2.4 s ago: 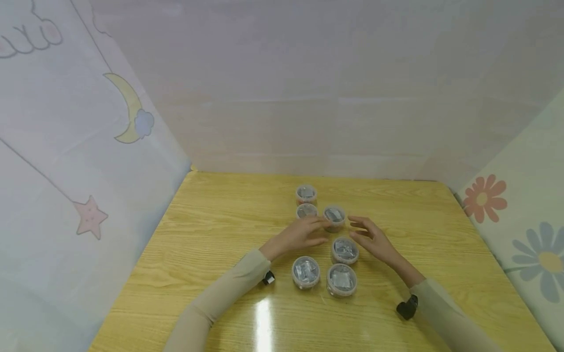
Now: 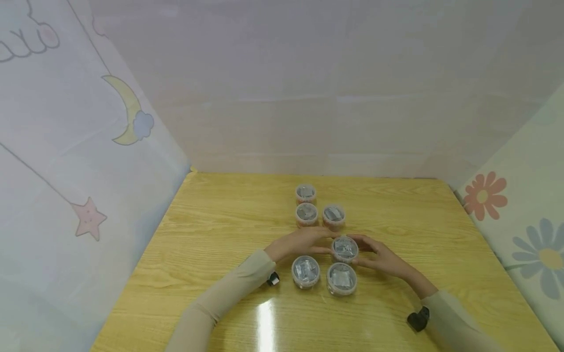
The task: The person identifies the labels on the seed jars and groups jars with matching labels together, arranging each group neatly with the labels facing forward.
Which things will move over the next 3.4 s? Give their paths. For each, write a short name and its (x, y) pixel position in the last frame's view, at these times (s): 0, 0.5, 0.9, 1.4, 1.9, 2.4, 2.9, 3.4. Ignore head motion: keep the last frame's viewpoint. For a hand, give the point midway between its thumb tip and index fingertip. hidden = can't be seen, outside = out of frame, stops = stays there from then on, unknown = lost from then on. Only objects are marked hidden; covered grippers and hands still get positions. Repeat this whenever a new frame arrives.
clear lidded seed jar with purple label: (345, 250) (342, 248) (338, 244) (335, 241) (331, 238) (327, 235) (323, 231) (318, 229)
left hand: (344, 247) (340, 243) (337, 239) (332, 235) (329, 233) (325, 231) (319, 224) (317, 223)
right hand: (357, 250) (353, 246) (351, 242) (347, 239) (343, 236) (340, 233) (336, 227) (331, 225)

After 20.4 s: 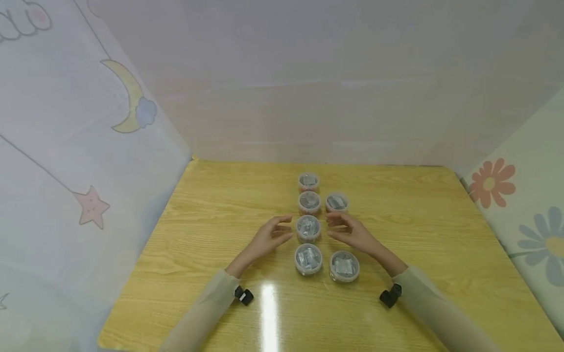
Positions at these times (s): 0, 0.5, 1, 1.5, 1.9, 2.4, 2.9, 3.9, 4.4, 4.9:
clear lidded seed jar with pinkish-purple label: (308, 259) (308, 259) (308, 259) (308, 259) (308, 259) (308, 259) (307, 259) (309, 245) (311, 234) (314, 225)
left hand: (297, 228) (300, 235) (299, 244) (301, 251) (302, 254) (304, 259) (305, 258) (305, 241) (307, 230) (309, 219)
right hand: (334, 226) (332, 234) (330, 247) (326, 253) (323, 255) (322, 258) (321, 256) (322, 239) (325, 230) (328, 220)

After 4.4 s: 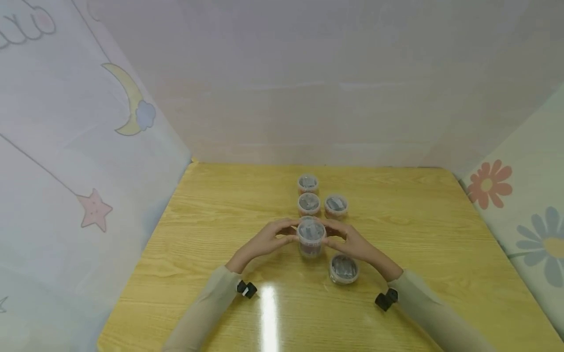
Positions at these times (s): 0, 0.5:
left hand: (307, 232) (309, 220)

